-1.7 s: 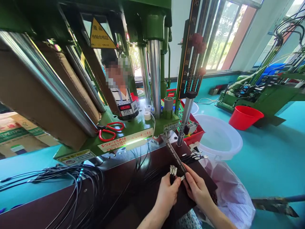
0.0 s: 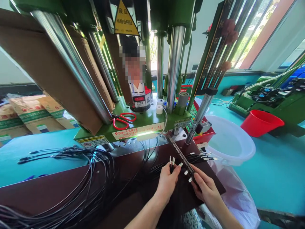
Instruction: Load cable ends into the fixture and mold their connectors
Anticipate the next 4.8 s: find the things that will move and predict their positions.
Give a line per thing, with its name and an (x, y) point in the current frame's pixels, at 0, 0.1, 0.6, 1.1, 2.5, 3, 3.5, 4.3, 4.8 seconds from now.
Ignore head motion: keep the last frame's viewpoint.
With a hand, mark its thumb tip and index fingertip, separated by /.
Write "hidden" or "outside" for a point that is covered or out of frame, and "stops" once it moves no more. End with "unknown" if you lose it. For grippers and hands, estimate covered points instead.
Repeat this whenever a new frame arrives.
metal fixture bar: (182, 158) (182, 158) (180, 159) (181, 160) (180, 160) (179, 162) (179, 162) (176, 168) (179, 172)
bunch of black cables with bare metal plugs: (173, 169) (174, 169) (173, 170) (177, 174) (176, 176) (174, 176) (174, 176) (172, 181) (175, 183)
left hand: (182, 164)/(177, 170) (181, 164)/(177, 170) (180, 164)/(177, 171) (181, 162)/(175, 176) (173, 157)/(170, 166) (168, 154)/(167, 166) (168, 155)/(163, 167) (161, 149)/(162, 159) (160, 152)/(163, 159)
right hand: (194, 173)/(188, 165) (195, 173)/(188, 165) (192, 176)/(186, 166) (194, 175)/(187, 167) (194, 175)/(188, 168) (193, 177)/(186, 169) (194, 176)/(187, 169) (195, 183)/(185, 174) (190, 155)/(189, 159)

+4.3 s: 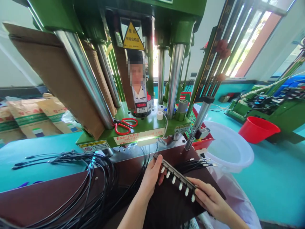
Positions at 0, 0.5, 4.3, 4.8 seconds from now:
bunch of black cables with molded plugs: (147, 159) (147, 159) (145, 147) (151, 156)
left hand: (161, 154)/(162, 165) (160, 157)/(163, 164) (147, 140)/(146, 136) (154, 144)/(162, 146)
right hand: (195, 189)/(185, 180) (190, 161)/(188, 165) unknown

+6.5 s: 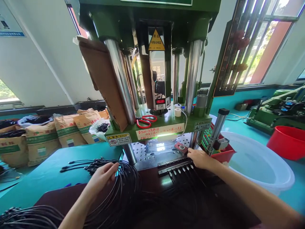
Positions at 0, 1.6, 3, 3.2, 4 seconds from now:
metal fixture bar: (174, 162) hidden hidden hidden (165, 164)
bunch of black cables with bare metal plugs: (182, 180) (167, 157) (165, 161) (167, 160) (167, 162)
left hand: (122, 164)/(116, 174) (169, 146)/(170, 147) (170, 146)/(169, 150) (166, 143)/(166, 147) (153, 145)/(154, 143)

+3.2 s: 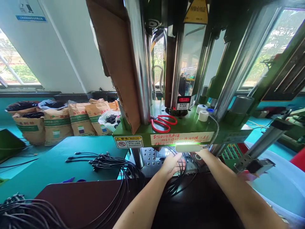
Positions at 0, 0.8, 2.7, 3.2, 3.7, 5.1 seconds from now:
left hand: (181, 151)/(180, 155) (165, 150)/(165, 147) (173, 161)/(174, 158) unknown

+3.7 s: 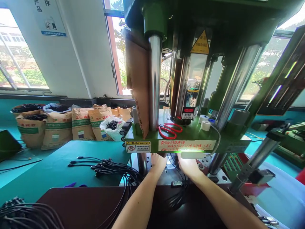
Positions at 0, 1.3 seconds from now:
left hand: (164, 151)/(165, 148) (180, 162)/(177, 152)

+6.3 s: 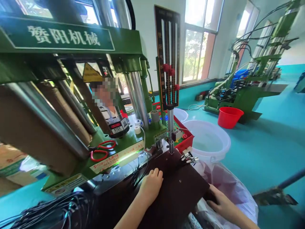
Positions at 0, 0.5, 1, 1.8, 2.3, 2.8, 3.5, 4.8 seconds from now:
metal fixture bar: hidden hidden hidden hidden hidden (142, 166) (142, 166) (167, 169)
bunch of black cables with bare metal plugs: (174, 165) (175, 162) (185, 171) (187, 159) (190, 163) (173, 188) (173, 192) (163, 188)
left hand: (160, 177)/(161, 175) (158, 177)/(158, 178) (187, 197)/(184, 194) (184, 166)/(184, 173) (184, 179)/(180, 187) (175, 192)/(182, 201) (169, 177)/(177, 185) (168, 178)/(167, 186)

